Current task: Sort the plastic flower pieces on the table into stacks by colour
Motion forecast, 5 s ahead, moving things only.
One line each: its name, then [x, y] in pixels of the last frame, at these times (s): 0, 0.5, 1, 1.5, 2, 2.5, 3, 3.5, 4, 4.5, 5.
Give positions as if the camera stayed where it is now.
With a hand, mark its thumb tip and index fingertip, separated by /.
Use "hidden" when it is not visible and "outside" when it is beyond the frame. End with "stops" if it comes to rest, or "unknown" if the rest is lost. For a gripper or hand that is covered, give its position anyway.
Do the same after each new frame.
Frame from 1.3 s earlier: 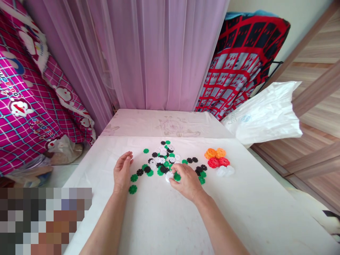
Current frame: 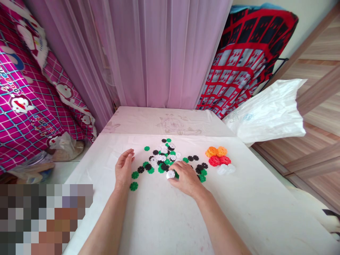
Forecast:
white plastic flower piece: [173, 158] [173, 158] [174, 158] [172, 172] [170, 174] [170, 174] [170, 174] hidden hidden hidden hidden
white plastic flower piece: hidden hidden hidden hidden hidden [179, 162] [179, 168] [171, 173] stops
right hand: [171, 177]/[169, 172] [173, 158]/[175, 159] [175, 158]/[174, 157] [173, 174]/[170, 170] [176, 172]/[173, 168] [180, 164]/[179, 161] [178, 171]/[178, 167] [174, 177]/[173, 171] [175, 177]/[174, 171] [180, 157]/[178, 154] [180, 159]/[180, 156]

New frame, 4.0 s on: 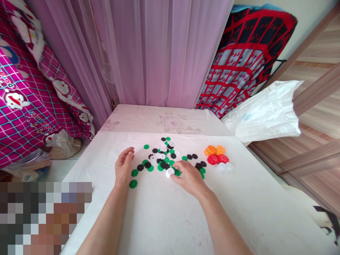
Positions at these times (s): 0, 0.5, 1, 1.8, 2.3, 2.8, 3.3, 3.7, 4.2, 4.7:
white plastic flower piece: [178, 154] [179, 153] [181, 155] [170, 172] [170, 173] [170, 173] [170, 173] hidden hidden hidden
white plastic flower piece: hidden [172, 144] [172, 144] [172, 144] [172, 144] [172, 144] [181, 161] [171, 170] stops
right hand: [174, 175]/[173, 169] [179, 156]/[178, 152] [179, 158]/[179, 155] [174, 173]/[172, 168] [172, 147]/[174, 145] [170, 145]/[172, 144] [178, 162]/[180, 158] [174, 175]/[174, 170] [179, 166]/[178, 163] [173, 148]/[174, 144]

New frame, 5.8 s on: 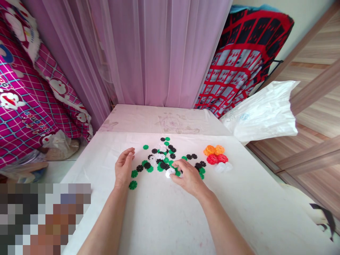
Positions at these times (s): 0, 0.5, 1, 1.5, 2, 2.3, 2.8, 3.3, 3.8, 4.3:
white plastic flower piece: [163, 148] [163, 148] [163, 148] [163, 149] [167, 153] [172, 166] [170, 171] stops
right hand: [174, 175]/[173, 168] [182, 175]/[176, 180] [183, 171]/[177, 175] [165, 159]/[159, 155] [167, 157]/[164, 155] [175, 169]/[170, 165] [175, 173]/[170, 169] [175, 176]/[166, 168] [170, 168]/[165, 163] [161, 157]/[160, 155]

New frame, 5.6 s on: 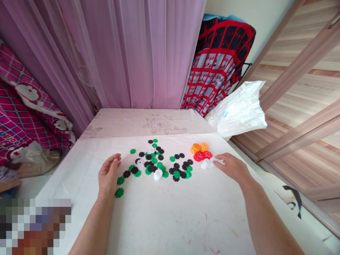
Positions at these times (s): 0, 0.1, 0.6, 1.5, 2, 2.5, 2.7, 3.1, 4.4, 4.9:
white plastic flower piece: [151, 150] [151, 150] [151, 150] [155, 151] [173, 154] [181, 155] [208, 157] [211, 160] [213, 162] hidden
white plastic flower piece: hidden hidden hidden hidden [165, 153] [165, 153] [165, 153] [165, 153] [166, 152] [195, 155]
right hand: [214, 161]/[214, 159] [214, 161]/[214, 159] [206, 156]/[202, 157] [162, 154]/[154, 152] [175, 156]/[174, 153] [182, 157]/[182, 155] [206, 157]/[206, 156] [210, 161]/[209, 159] [165, 154]/[167, 153] [194, 157]/[195, 155]

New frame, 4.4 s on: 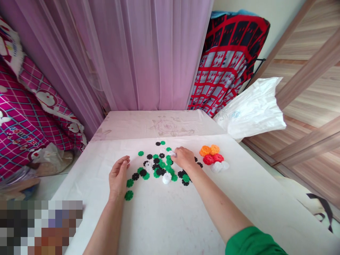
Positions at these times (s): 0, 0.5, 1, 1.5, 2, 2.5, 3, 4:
white plastic flower piece: [174, 154] [205, 158] [226, 165] [224, 166] [224, 166] hidden hidden hidden
white plastic flower piece: hidden [175, 157] [175, 157] [175, 157] [175, 157] [202, 157] [226, 163] [224, 165]
right hand: [173, 156]/[175, 155] [204, 159]/[204, 158] [221, 165]/[221, 163] [222, 158]/[216, 157] [176, 159]/[178, 157] [201, 158]/[201, 157] [225, 163]/[225, 162] [171, 154]/[174, 153]

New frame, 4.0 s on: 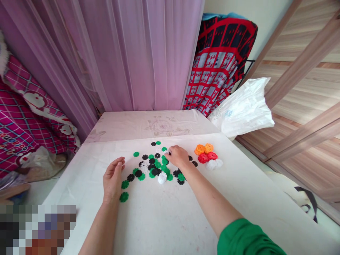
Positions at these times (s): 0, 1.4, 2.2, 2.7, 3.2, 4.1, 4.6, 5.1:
white plastic flower piece: [167, 153] [163, 176] [163, 177] [163, 177] hidden hidden hidden hidden
white plastic flower piece: hidden [158, 151] [159, 151] [166, 163] [163, 176] stops
right hand: [167, 154]/[170, 152] [167, 177]/[163, 173] [161, 154]/[156, 151] [167, 167]/[164, 160] [168, 178]/[163, 173] [163, 161]/[159, 161] [157, 164]/[153, 161] [157, 164]/[153, 161]

